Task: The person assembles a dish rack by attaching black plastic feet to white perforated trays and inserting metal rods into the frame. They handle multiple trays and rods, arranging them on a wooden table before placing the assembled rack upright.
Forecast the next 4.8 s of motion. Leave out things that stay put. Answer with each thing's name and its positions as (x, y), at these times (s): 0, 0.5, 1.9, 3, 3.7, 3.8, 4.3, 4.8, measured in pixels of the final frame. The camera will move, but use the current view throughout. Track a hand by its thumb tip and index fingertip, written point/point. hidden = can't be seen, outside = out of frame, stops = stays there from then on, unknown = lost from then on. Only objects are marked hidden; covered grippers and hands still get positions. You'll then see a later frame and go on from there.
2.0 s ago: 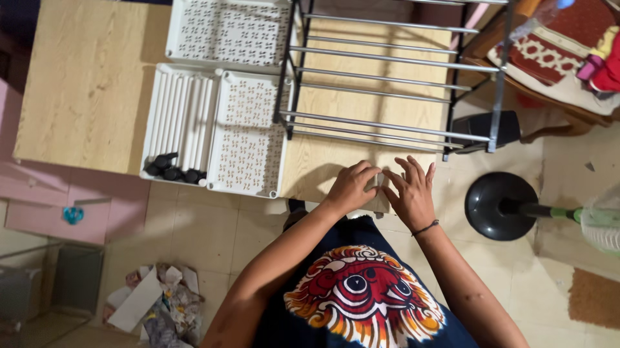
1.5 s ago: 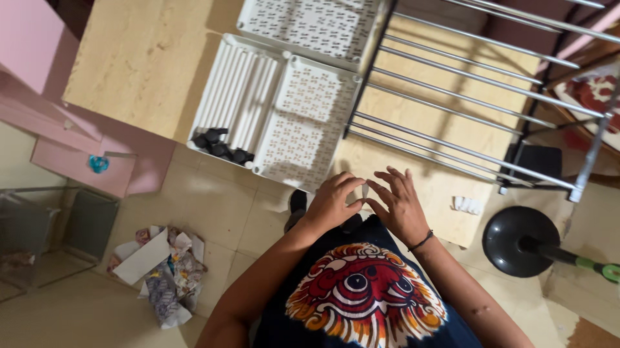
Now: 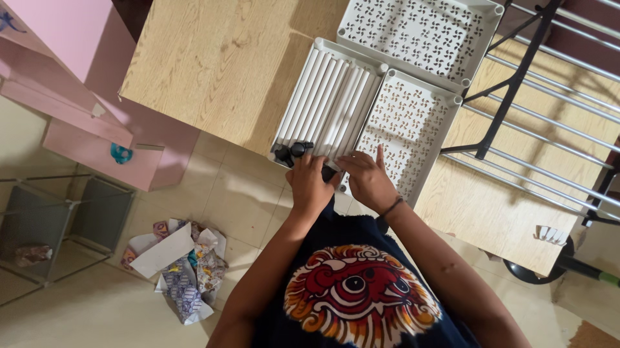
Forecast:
small white plastic hook: (543, 232) (543, 232) (551, 244) (430, 216) (340, 172) (339, 171) (338, 170) (346, 170)
left hand: (339, 175)/(326, 161) (392, 203)/(390, 185) (544, 255)/(556, 237) (436, 220)/(430, 205) (347, 177)/(337, 163) (346, 176)/(336, 163) (347, 178)/(336, 163) (384, 200)/(378, 184)
right hand: (354, 174)/(336, 161) (397, 207)/(388, 193) (560, 265)/(570, 251) (463, 235)/(444, 213) (368, 184)/(348, 170) (367, 183)/(347, 168) (365, 182)/(347, 167) (394, 208)/(384, 190)

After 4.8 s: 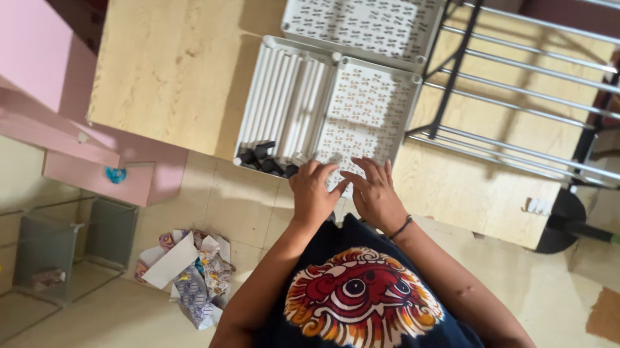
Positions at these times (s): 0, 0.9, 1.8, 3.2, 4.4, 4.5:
small white plastic hook: (532, 205) (532, 205) (498, 200) (295, 153) stops
left hand: (346, 183)/(337, 168) (511, 212)/(521, 193) (493, 208)/(498, 194) (303, 158)/(292, 146) (406, 202)/(407, 190) (431, 208)/(433, 199)
right hand: (356, 190)/(343, 173) (539, 236)/(546, 212) (512, 235)/(509, 206) (321, 163)/(303, 150) (419, 222)/(414, 195) (440, 226)/(440, 202)

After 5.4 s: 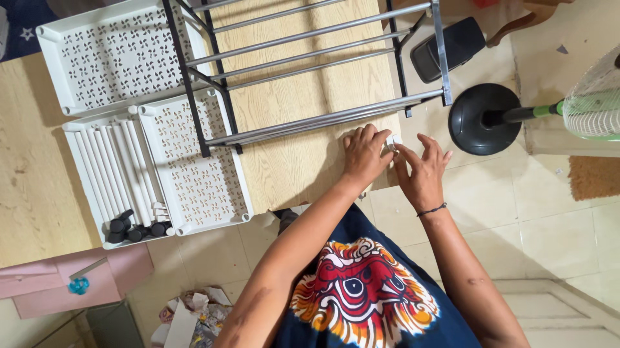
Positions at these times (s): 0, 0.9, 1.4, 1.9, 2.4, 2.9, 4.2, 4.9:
small white plastic hook: (390, 141) (317, 163) (226, 202) (164, 204) (166, 201) hidden (156, 197) (156, 197)
small white plastic hook: (397, 140) (397, 140) (397, 140) (397, 140) (397, 140) (397, 140) (384, 148) (365, 160)
left hand: (392, 154)/(390, 133) (324, 172)/(315, 156) (238, 206)/(221, 195) (177, 201)/(159, 197) (178, 198)/(162, 193) (186, 204)/(160, 195) (386, 158)/(380, 135) (369, 169)/(362, 155)
right hand: (396, 161)/(395, 148) (328, 177)/(321, 166) (243, 213)/(231, 201) (197, 202)/(169, 197) (194, 199)/(170, 193) (205, 209)/(176, 200) (398, 171)/(389, 146) (384, 182)/(368, 164)

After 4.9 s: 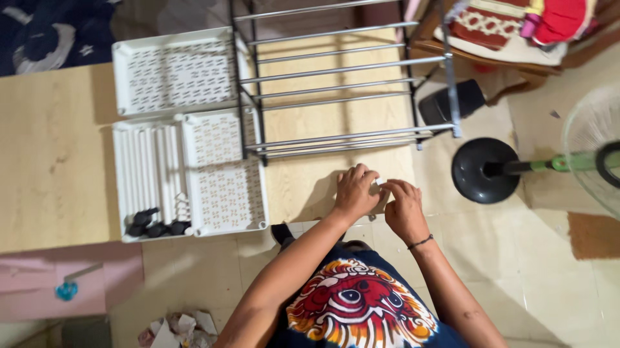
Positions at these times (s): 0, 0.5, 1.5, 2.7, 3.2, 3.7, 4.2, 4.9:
small white plastic hook: (381, 183) (260, 194) (143, 205) (23, 223) stops
left hand: (383, 192)/(377, 178) (286, 199)/(272, 189) (189, 196)/(178, 188) (156, 148)/(112, 102) (80, 159)/(40, 122) (139, 240)/(103, 213) (196, 229)/(135, 213) (194, 237)/(133, 220)
right hand: (397, 205)/(383, 186) (299, 208)/(276, 193) (206, 200)/(184, 191) (163, 141)/(152, 85) (212, 134)/(209, 85) (231, 229)/(230, 191) (217, 238)/(205, 184) (208, 238)/(190, 189)

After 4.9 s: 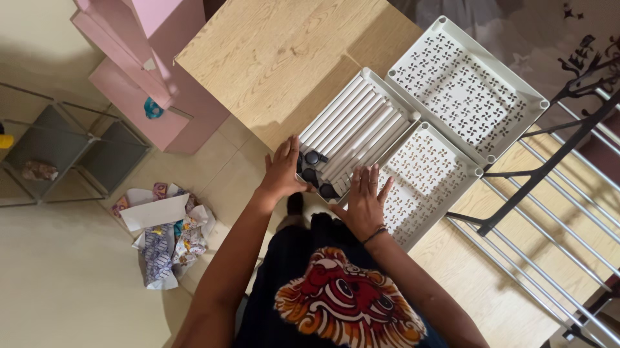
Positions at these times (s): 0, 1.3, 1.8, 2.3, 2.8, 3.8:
white tray holding rods and black casters: (356, 135) (251, 33) (251, 28) (254, 24) stops
white perforated tray: (418, 186) (418, 186) (418, 186) (418, 186) (419, 183) (366, 137)
left hand: (314, 192)/(294, 136) (229, 101)/(202, 43) (229, 98)/(204, 41) (248, 116)/(221, 56) (345, 216)/(374, 179) (310, 180)/(327, 131)
right hand: (328, 209)/(361, 168) (245, 113)/(270, 70) (242, 108)/(268, 62) (326, 169)/(355, 142) (401, 233)/(430, 227) (354, 201)/(376, 178)

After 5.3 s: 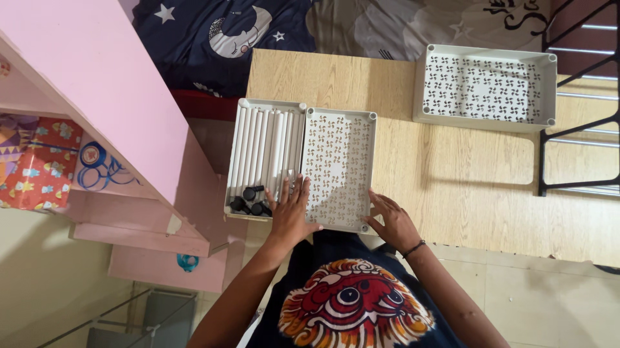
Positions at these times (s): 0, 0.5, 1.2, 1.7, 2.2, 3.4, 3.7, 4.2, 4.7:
white perforated tray: (337, 170) (324, 159) stops
white perforated tray: (487, 87) (487, 87) (487, 87) (491, 79) (460, 110) (403, 191) (392, 187) (385, 173) (385, 166)
left hand: (321, 230)/(305, 177) (342, 218)/(336, 182) (416, 126)/(422, 108) (419, 117)/(419, 119) (394, 177)/(396, 175) (390, 267)/(391, 263) (390, 255)/(389, 255) (387, 240)/(387, 241) (389, 235)/(386, 233)
right hand: (365, 219)/(371, 191) (372, 212)/(377, 182) (489, 137)/(506, 113) (482, 138)/(498, 118) (476, 150)/(514, 128) (443, 173)/(453, 145) (432, 167)/(438, 147) (423, 152)/(428, 132) (420, 145)/(429, 125)

